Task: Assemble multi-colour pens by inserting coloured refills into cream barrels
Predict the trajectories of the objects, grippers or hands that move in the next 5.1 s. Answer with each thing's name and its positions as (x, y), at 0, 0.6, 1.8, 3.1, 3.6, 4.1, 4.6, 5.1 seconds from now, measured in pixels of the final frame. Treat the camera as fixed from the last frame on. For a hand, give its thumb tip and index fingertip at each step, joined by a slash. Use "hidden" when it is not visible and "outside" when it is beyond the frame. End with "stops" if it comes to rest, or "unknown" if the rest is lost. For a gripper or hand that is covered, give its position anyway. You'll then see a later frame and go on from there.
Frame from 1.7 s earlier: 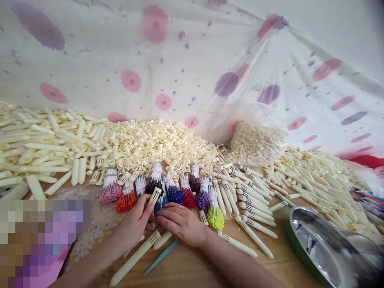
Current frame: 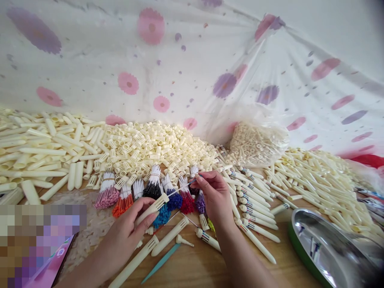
cream slotted pen barrel: (152, 209) (153, 211) (153, 212) (158, 223) (152, 214) (142, 200) (154, 208) (164, 204)
light blue pen refill: (181, 188) (170, 197) (168, 200) hidden hidden hidden hidden hidden
left hand: (154, 213)/(157, 206) (155, 216)/(158, 207) (155, 216)/(158, 207) (159, 227)/(167, 216) (152, 220)/(157, 210) (147, 204)/(147, 197) (159, 205)/(163, 209) (174, 195)/(173, 199)
right hand: (198, 177)/(200, 177) (174, 191)/(178, 190) (169, 196)/(167, 201) (174, 216)/(169, 219) (171, 212)/(163, 210) (180, 194)/(174, 186) (173, 201)/(169, 195) (175, 202)/(170, 188)

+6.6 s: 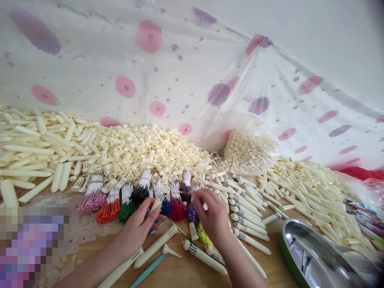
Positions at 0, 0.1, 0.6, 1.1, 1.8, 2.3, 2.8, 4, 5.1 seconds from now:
cream slotted pen barrel: (155, 207) (155, 208) (155, 209) (156, 210) (156, 214) (159, 214) (158, 214) (160, 218) (160, 218)
dark blue pen refill: (181, 193) (196, 183) (189, 191) (189, 196) (173, 205) (176, 206) (176, 206) (177, 209) (177, 212)
left hand: (162, 206)/(162, 208) (161, 209)/(161, 208) (155, 212)/(158, 208) (155, 213)/(160, 208) (157, 216)/(163, 212) (158, 218)/(165, 211) (159, 218)/(165, 212) (161, 223)/(167, 214) (159, 223)/(165, 216)
right hand: (194, 196)/(189, 198) (210, 184)/(207, 188) (208, 185)/(207, 194) (206, 188)/(205, 195) (175, 201)/(174, 210) (178, 205)/(174, 213) (179, 204)/(176, 215) (178, 209)/(177, 214) (182, 212)/(178, 222)

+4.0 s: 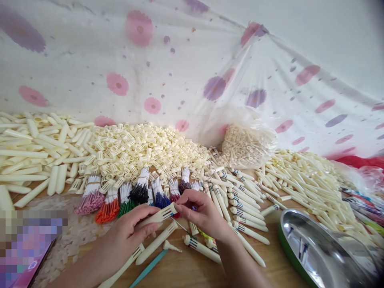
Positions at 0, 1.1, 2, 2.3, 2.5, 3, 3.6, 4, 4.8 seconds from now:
cream slotted pen barrel: (158, 216) (158, 216) (160, 228) (161, 227) (163, 232) (163, 231) (162, 233) (155, 219) (160, 217)
left hand: (159, 221)/(166, 212) (157, 221)/(164, 213) (164, 232)/(168, 231) (164, 232)/(168, 232) (165, 238)/(167, 238) (166, 238)/(167, 239) (165, 240)/(166, 241) (159, 223)/(159, 221) (172, 218)/(166, 222)
right hand: (175, 207)/(175, 211) (180, 209)/(176, 219) (182, 222)/(181, 228) (179, 219)/(179, 230) (181, 226)/(178, 234) (184, 225)/(176, 231) (179, 227)/(176, 231) (178, 219)/(172, 216) (182, 206)/(176, 205)

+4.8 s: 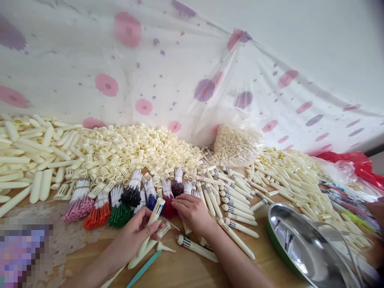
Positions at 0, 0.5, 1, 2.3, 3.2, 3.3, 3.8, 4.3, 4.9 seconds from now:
cream slotted pen barrel: (153, 218) (163, 220) (161, 216) (160, 218) (156, 216) (156, 216) (156, 216) (158, 218) (159, 220)
red pen refill: hidden hidden hidden (187, 197) (172, 204) (172, 205) (173, 205) hidden hidden
left hand: (164, 218)/(159, 224) (171, 218)/(168, 221) (169, 217)/(166, 220) (167, 223)/(164, 223) (162, 220)/(161, 220) (161, 221)/(161, 221) (159, 220)/(160, 220) (161, 222)/(162, 222) (164, 225)/(163, 226)
right hand: (175, 207)/(169, 206) (181, 235)/(170, 229) (201, 210)/(197, 209) (198, 188)/(199, 187) (173, 204)/(174, 204) (173, 205)/(175, 207) (177, 208)/(176, 208) (173, 206)/(173, 210) (177, 212)/(174, 212)

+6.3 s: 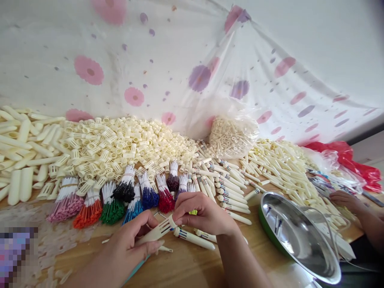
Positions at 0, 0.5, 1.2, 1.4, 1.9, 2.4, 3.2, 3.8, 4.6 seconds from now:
cream slotted pen barrel: (158, 232) (155, 223) (145, 211) (145, 211) (164, 188) (166, 187) (166, 188) (146, 195) (147, 199)
left hand: (161, 239)/(159, 238) (159, 230)/(157, 230) (156, 203)/(152, 218) (156, 201)/(154, 212) (169, 178)/(170, 182) (172, 177)/(171, 183) (176, 175)/(172, 184) (150, 199)/(147, 197) (147, 203)/(146, 200)
right hand: (175, 222)/(171, 228) (178, 224)/(172, 223) (179, 183)/(172, 182) (179, 184)/(172, 180) (179, 182)/(171, 179) (178, 180)/(173, 177) (177, 188)/(172, 190) (205, 167)/(209, 167) (183, 178)/(187, 177)

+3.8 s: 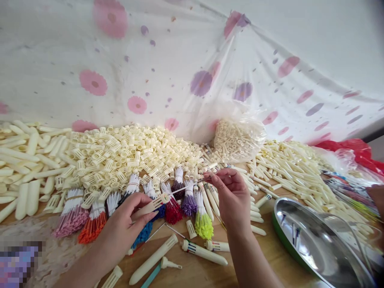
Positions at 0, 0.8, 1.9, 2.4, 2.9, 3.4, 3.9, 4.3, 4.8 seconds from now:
cream slotted pen barrel: (152, 206) (152, 210) (153, 212) (154, 214) (153, 214) (154, 215) (155, 219) (150, 217) (164, 224)
dark brown pen refill: (187, 186) (176, 197) (170, 203) (171, 205) hidden hidden hidden hidden hidden
left hand: (155, 211)/(153, 209) (153, 215)/(152, 212) (152, 216)/(152, 214) (152, 219)/(155, 217) (150, 219)/(152, 216) (149, 219)/(154, 217) (149, 221)/(155, 221) (159, 216)/(155, 220) (173, 224)/(169, 227)
right hand: (212, 175)/(217, 175) (190, 188)/(195, 187) (172, 202)/(173, 203) (171, 204)/(174, 206) (172, 205)/(169, 209) (169, 209)/(168, 212) (174, 218)/(169, 217) (200, 218)/(188, 214) (193, 219)/(187, 210)

